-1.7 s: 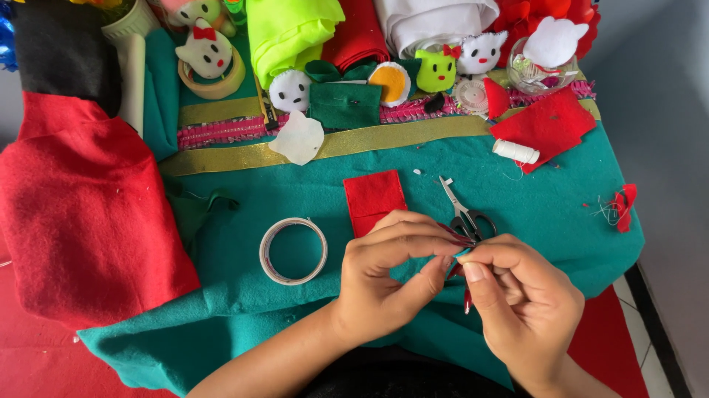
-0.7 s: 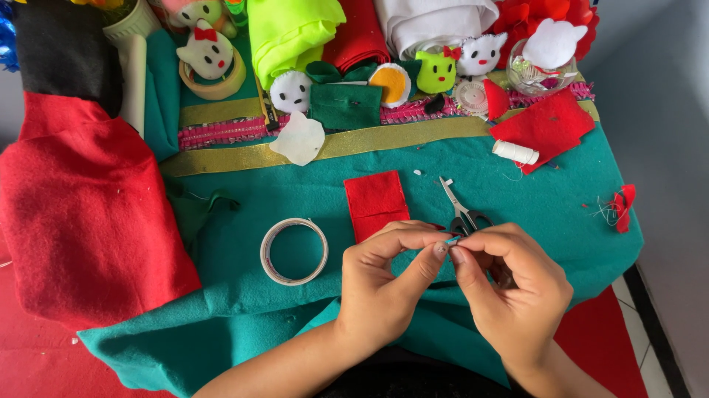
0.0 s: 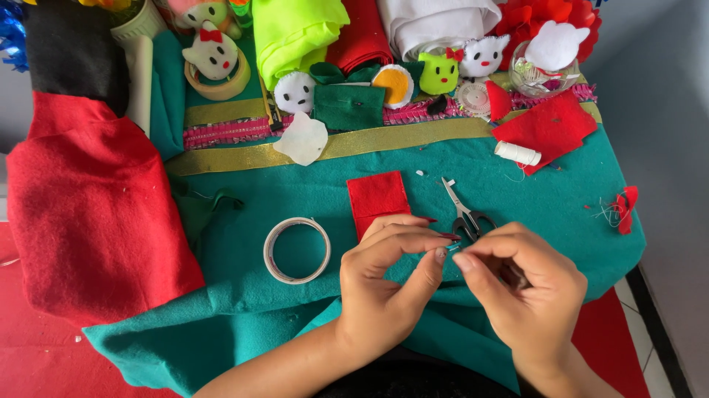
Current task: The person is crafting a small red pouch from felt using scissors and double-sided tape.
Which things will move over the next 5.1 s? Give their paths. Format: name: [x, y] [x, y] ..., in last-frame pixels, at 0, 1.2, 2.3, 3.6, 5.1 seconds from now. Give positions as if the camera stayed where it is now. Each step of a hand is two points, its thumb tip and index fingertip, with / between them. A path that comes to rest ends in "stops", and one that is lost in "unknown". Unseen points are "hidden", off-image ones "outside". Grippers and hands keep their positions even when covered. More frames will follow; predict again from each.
small teal felt circle: [453, 248] [470, 274] [462, 268] [460, 271] [426, 255]
left hand: [444, 250]/[448, 247] [455, 281]/[461, 275] [451, 265]/[453, 279] [454, 276]/[457, 274] [417, 253]/[423, 261]
right hand: [458, 253]/[467, 260] [478, 275]/[475, 281] [469, 275]/[464, 278] [464, 273]/[466, 283] [576, 203]/[575, 197]

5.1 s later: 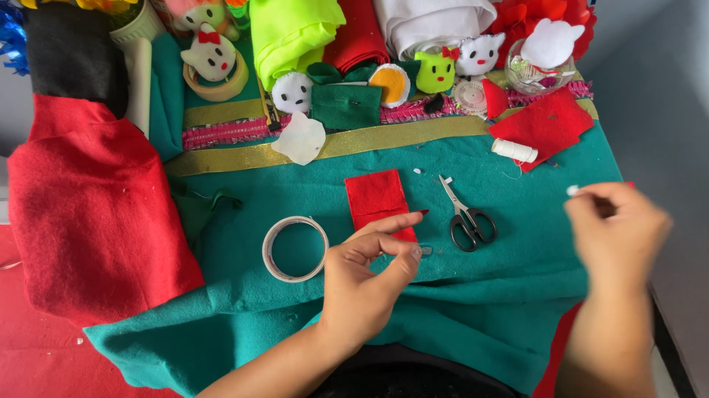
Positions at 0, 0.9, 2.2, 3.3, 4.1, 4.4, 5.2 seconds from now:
small teal felt circle: [425, 251] [434, 253] [421, 243] [382, 207] [384, 202] [391, 199] [391, 200]
white tape backing scrap: [573, 190] [595, 205] stops
left hand: [416, 249]/[423, 257] [426, 251]/[423, 267] [408, 260]/[416, 254] [374, 237]/[371, 217] [375, 238]/[369, 214] [374, 238]/[366, 204] [376, 239]/[366, 206]
right hand: [576, 199]/[574, 193] [462, 256]/[461, 255] [433, 245]/[430, 243] [386, 201]/[390, 202] [388, 195]/[390, 200] [395, 196]/[393, 202] [399, 193]/[398, 195]

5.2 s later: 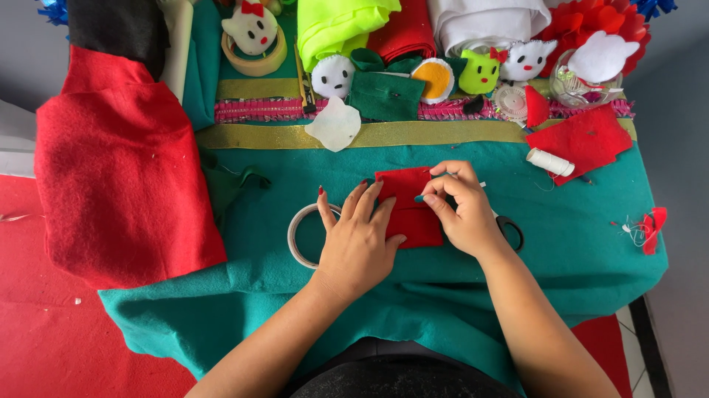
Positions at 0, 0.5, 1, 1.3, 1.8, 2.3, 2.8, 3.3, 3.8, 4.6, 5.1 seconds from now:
left hand: [400, 236]/[392, 202] [400, 235]/[398, 206] [399, 235]/[397, 202] [403, 237]/[395, 200] [417, 241]/[398, 196] [418, 235]/[399, 193] [417, 234]/[398, 192] [418, 235]/[392, 189] stops

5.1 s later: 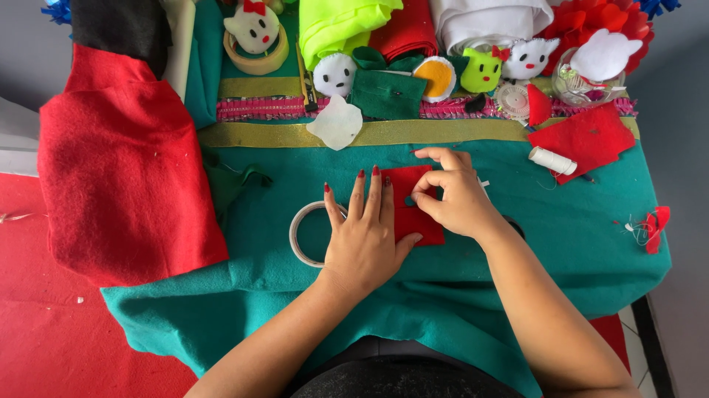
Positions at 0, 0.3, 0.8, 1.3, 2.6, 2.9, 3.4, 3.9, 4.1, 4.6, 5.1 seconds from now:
small teal felt circle: [409, 201] [409, 201] [407, 201] hidden hidden [411, 200] [411, 200] [411, 200] [418, 196] [488, 152] [414, 205]
red felt pouch: [411, 207] [411, 207] [411, 207] [411, 207] [411, 207] [411, 207] [411, 207] [412, 208] [416, 204] [476, 157] [412, 197]
left hand: [421, 235]/[390, 187] [422, 235]/[388, 189] [422, 235]/[389, 189] [420, 234]/[388, 188] [430, 252]/[390, 181] [434, 269]/[392, 174] [419, 250]/[386, 172] [415, 243]/[391, 176] [417, 238]/[389, 174] [434, 245]/[430, 187] [415, 214]/[408, 159]
right hand: [416, 194]/[417, 197] [418, 196]/[420, 198] [415, 197]/[418, 195] [417, 195]/[432, 192] [449, 191]/[413, 201] [452, 182]/[427, 173] [501, 162]/[503, 171] [419, 189]/[418, 170] [429, 183]/[436, 176] [469, 176]/[519, 155] [447, 219]/[455, 201]

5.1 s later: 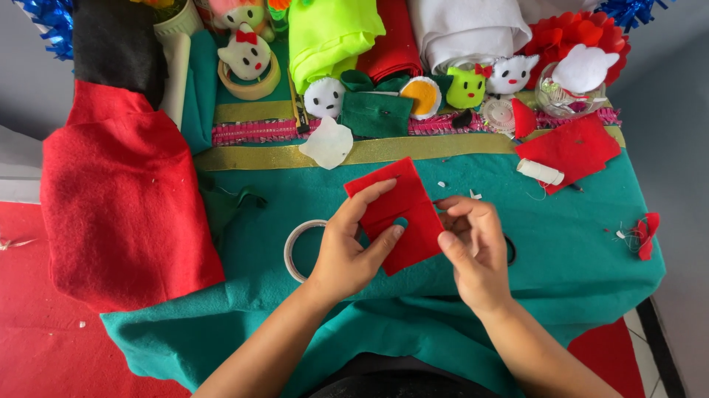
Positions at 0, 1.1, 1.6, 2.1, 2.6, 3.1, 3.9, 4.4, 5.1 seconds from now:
small teal felt circle: [400, 223] [415, 229] [410, 230] [388, 229] [389, 230] [407, 251] [416, 262] [419, 263] [414, 256]
red felt pouch: [398, 216] [414, 216] [411, 214] [397, 212] [403, 218] [422, 229] [429, 240] [431, 243] [424, 238]
black-handled scissors: [508, 248] [508, 248] [508, 248] [484, 226] [510, 228] [502, 270] [494, 270] [494, 270] [516, 262]
left hand: [403, 231]/[393, 178] [414, 236]/[383, 168] [401, 232]/[397, 209] [399, 240]/[378, 200] [394, 234]/[387, 199] [418, 260]/[399, 221] [428, 274]/[411, 233] [429, 275]/[412, 234] [428, 265]/[404, 221]
right hand: [435, 235]/[443, 216] [437, 233]/[464, 235] [436, 232]/[448, 230] [486, 255]/[494, 228] [522, 257]/[528, 238] [511, 304]/[542, 254] [519, 296]/[540, 260] [517, 294]/[537, 260] [531, 278]/[554, 258]

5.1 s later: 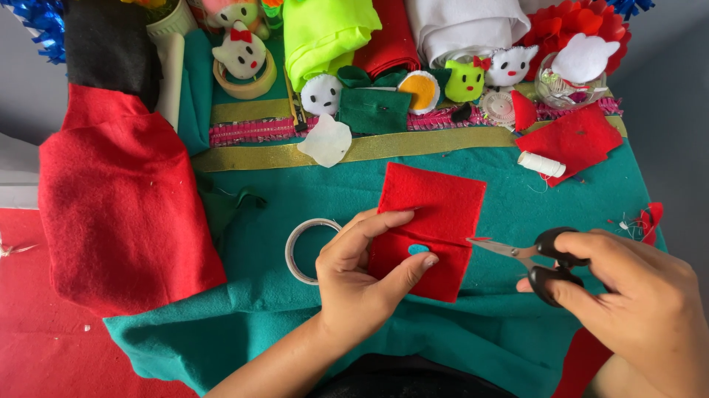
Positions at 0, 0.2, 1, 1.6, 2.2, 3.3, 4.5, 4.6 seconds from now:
small teal felt circle: [418, 250] [408, 240] [423, 260] [424, 258] [432, 261] [439, 265] hidden hidden
red felt pouch: [428, 231] [412, 224] [439, 230] [436, 229] [442, 231] [448, 234] [459, 239] [458, 239]
black-handled scissors: [521, 253] [546, 234] [504, 263] [502, 262] [506, 265] [505, 267] [498, 270] [498, 270]
left hand: [432, 259]/[407, 215] [423, 249]/[398, 209] [434, 264]/[420, 233] [437, 264]/[418, 225] [446, 268]/[423, 226] [452, 271]/[428, 227] [450, 273]/[441, 229] [452, 272]/[440, 229]
right hand: [536, 269]/[559, 248] [556, 269]/[569, 243] [525, 289]/[538, 247] [521, 292]/[532, 251] [524, 293]/[535, 257] [527, 292]/[535, 260] [533, 295]/[533, 261] [535, 294]/[535, 261]

